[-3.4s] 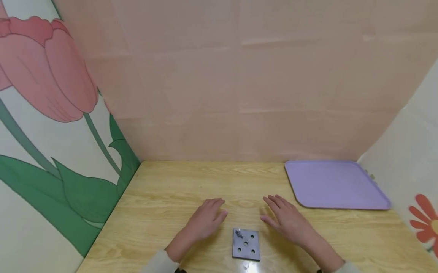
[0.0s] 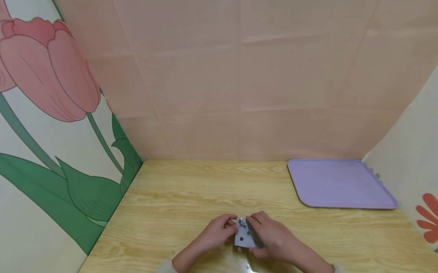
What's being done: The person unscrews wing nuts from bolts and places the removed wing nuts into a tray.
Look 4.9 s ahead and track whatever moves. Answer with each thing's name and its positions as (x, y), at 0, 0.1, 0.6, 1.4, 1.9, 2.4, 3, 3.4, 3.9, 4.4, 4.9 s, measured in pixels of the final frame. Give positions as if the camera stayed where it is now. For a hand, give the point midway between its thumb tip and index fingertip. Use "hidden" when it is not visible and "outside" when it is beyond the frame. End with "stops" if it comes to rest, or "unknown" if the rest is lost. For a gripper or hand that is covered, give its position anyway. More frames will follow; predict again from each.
right hand: (256, 234) (256, 232) (254, 231) (253, 233) (253, 227) (252, 227) (252, 227) (253, 226) (253, 222) (253, 226) (253, 226)

